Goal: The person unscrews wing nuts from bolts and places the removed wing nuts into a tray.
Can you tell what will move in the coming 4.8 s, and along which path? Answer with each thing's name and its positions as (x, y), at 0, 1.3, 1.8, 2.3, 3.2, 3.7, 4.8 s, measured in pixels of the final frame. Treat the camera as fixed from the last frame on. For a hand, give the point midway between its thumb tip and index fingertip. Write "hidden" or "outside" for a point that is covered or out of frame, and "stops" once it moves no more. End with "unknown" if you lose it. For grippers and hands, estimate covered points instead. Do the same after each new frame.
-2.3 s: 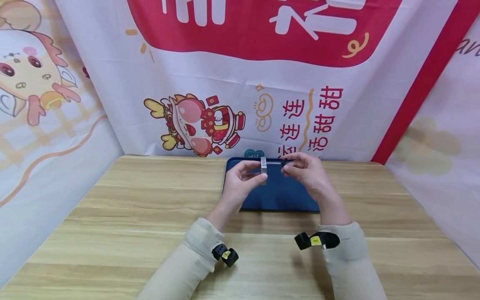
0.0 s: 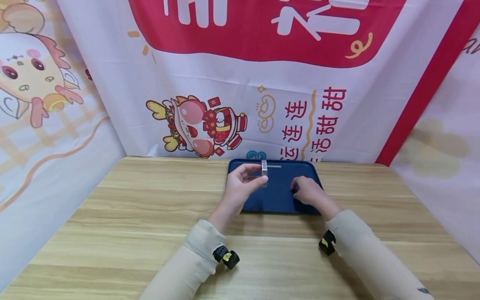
silver metal plate with bolt: (265, 171) (270, 178) (271, 186) (271, 195) (274, 206) (274, 214) (274, 225)
left hand: (260, 171) (265, 177) (265, 182) (265, 190) (264, 200) (264, 208) (264, 221)
right hand: (289, 192) (278, 176) (273, 181) (273, 189) (273, 199) (276, 207) (274, 219)

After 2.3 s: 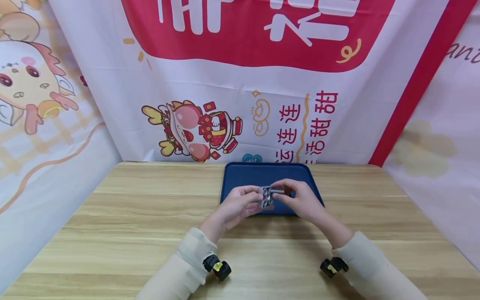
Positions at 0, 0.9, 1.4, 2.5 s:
silver metal plate with bolt: (267, 197) (269, 207) (270, 216) (270, 226)
left hand: (261, 192) (260, 202) (260, 210) (260, 222)
right hand: (268, 191) (269, 200) (272, 209) (270, 220)

